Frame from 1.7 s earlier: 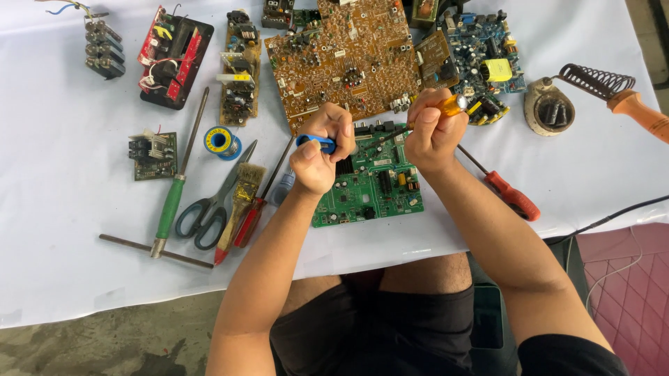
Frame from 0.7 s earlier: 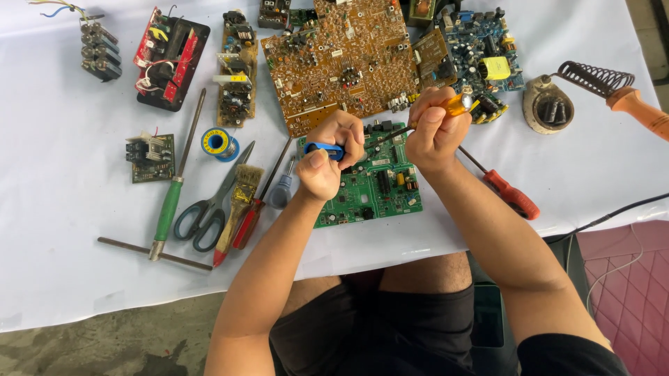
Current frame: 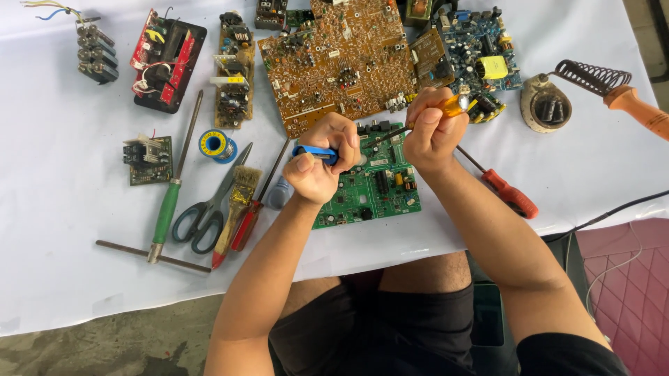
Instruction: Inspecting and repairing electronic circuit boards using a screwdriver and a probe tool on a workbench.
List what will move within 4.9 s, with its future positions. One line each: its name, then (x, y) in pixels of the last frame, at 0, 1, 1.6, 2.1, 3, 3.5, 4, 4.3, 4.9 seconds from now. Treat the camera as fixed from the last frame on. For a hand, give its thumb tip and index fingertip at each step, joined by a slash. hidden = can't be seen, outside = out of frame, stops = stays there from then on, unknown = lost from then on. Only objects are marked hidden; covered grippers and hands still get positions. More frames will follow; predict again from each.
blue and silver desoldering pump: (327, 156) (330, 156) (345, 156) (339, 165) (333, 151) (334, 153) (336, 153) (339, 155) (345, 140)
left hand: (309, 163)/(356, 144) (310, 167)/(357, 144) (333, 159)/(374, 165) (317, 186)/(357, 183) (302, 156)/(351, 164) (302, 158)/(351, 164) (308, 161)/(356, 165) (312, 168)/(361, 168) (315, 129)/(354, 155)

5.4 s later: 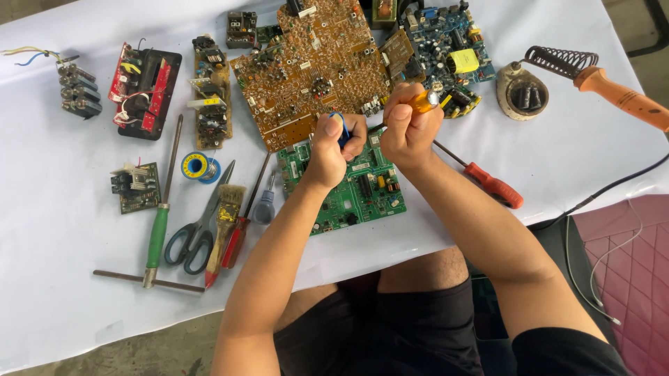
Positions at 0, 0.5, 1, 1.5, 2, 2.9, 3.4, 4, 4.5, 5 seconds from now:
blue and silver desoldering pump: (342, 132) (322, 143) (324, 141) (333, 143) (326, 140) (327, 150) (321, 139) (302, 132) (288, 123) (296, 127)
left hand: (337, 117)/(349, 151) (310, 134)/(342, 143) (320, 143)/(344, 160) (337, 152)/(352, 172) (319, 128)/(333, 162) (331, 167)/(361, 169) (319, 139)/(347, 143) (273, 112)/(320, 132) (235, 94)/(296, 108) (245, 104)/(312, 113)

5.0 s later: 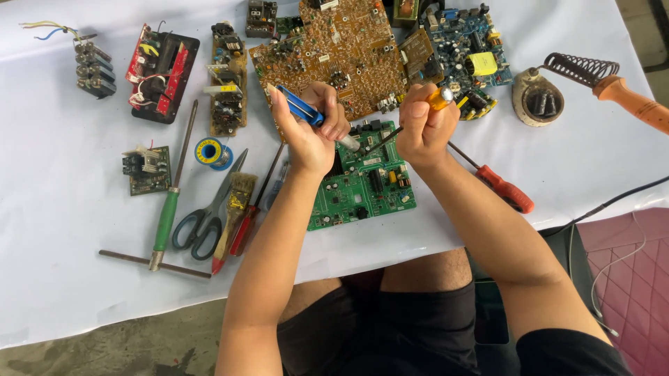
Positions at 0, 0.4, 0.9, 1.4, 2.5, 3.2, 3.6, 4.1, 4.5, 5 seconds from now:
blue and silver desoldering pump: (316, 119) (343, 146) (368, 162) (357, 146) (412, 110) (413, 110) (414, 111) (418, 107) (417, 108) (414, 118)
orange-handled screwdriver: (412, 121) (414, 127) (411, 110) (330, 81) (285, 107) (304, 111) (306, 121) (309, 127) (313, 126) (315, 128)
left hand: (268, 92)/(333, 106) (326, 105)/(375, 138) (362, 126)/(404, 138) (344, 113)/(369, 77) (252, 80)/(291, 72) (286, 105)/(310, 90) (302, 109)/(308, 98) (316, 115)/(315, 104) (321, 115)/(319, 105) (328, 118)/(323, 104)
right hand: (424, 103)/(403, 119) (428, 122)/(407, 118) (431, 117)/(421, 79) (369, 130)/(387, 77) (448, 76)/(426, 108) (462, 68)/(426, 105) (463, 73)/(428, 109) (463, 76)/(431, 107) (462, 85)/(428, 115) (456, 105)/(420, 130)

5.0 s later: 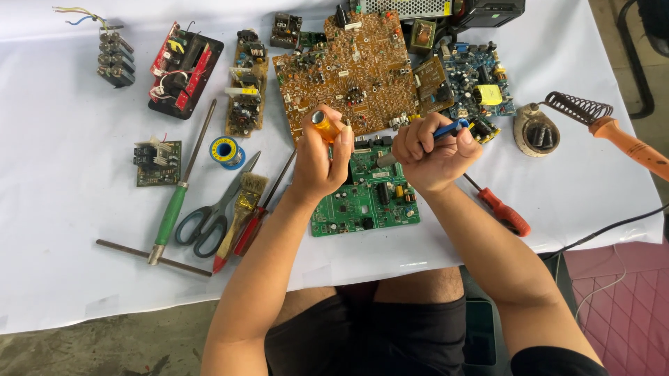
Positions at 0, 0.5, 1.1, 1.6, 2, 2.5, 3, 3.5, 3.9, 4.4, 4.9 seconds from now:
blue and silver desoldering pump: (425, 140) (426, 143) (425, 142) (429, 138) (424, 136) (424, 139) (423, 142) (421, 141) (421, 141) (439, 134) (433, 136)
right hand: (466, 132)/(429, 152) (462, 138)/(428, 157) (462, 135)/(428, 155) (472, 130)/(437, 149) (464, 118)/(435, 145) (453, 132)/(424, 152) (444, 141)/(418, 156) (437, 139)/(415, 155) (440, 137)/(415, 156) (486, 127)/(440, 144) (475, 130)/(431, 146)

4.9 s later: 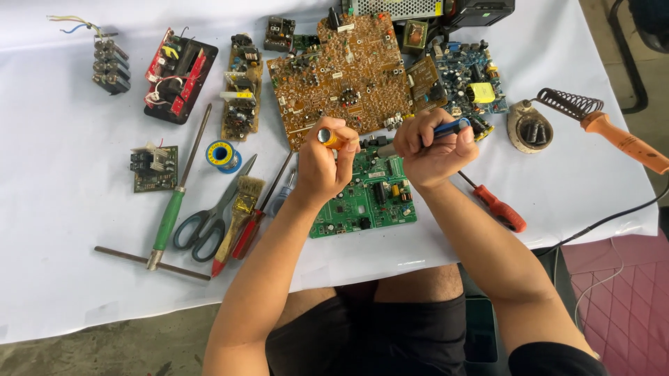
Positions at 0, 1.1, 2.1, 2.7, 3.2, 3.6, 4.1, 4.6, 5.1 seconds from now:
blue and silver desoldering pump: (429, 135) (412, 141) (405, 138) (407, 138) (408, 138) (411, 139) (402, 144) (405, 148) (398, 160)
left hand: (349, 140)/(342, 123) (336, 135)/(332, 117) (340, 135)/(334, 117) (342, 136)/(336, 120) (343, 137)/(339, 120) (343, 140)/(339, 122) (337, 141)/(334, 105) (341, 142)/(336, 99) (347, 144)/(340, 99)
right hand: (470, 128)/(426, 144) (444, 138)/(410, 153) (428, 134)/(402, 148) (435, 132)/(407, 147) (428, 133)/(405, 148) (455, 122)/(416, 145) (449, 120)/(409, 148) (447, 133)/(410, 158) (435, 153)/(398, 174)

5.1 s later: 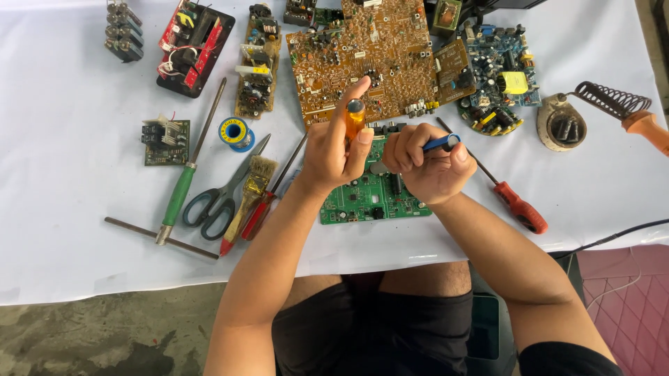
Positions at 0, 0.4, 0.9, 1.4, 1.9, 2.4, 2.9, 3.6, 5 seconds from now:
blue and silver desoldering pump: (419, 150) (418, 146) (419, 147) (430, 143) (447, 132) (445, 130) (433, 143) (438, 134) (429, 136)
orange-handled screwdriver: (354, 128) (355, 127) (355, 128) (364, 143) (365, 143) (365, 143) stops
left hand: (367, 130)/(363, 81) (363, 130)/(360, 79) (365, 129)/(361, 77) (379, 143)/(377, 89) (381, 144)/(380, 88) (384, 144)/(382, 87) (380, 139)/(377, 86) (376, 138)/(373, 95) (374, 138)/(369, 93)
right hand: (461, 145)/(417, 165) (456, 138)/(417, 161) (450, 143)/(417, 163) (475, 131)/(429, 158) (502, 109)/(453, 147) (499, 108)/(451, 145) (477, 119)/(438, 158) (477, 114)/(440, 148) (451, 123)/(425, 138)

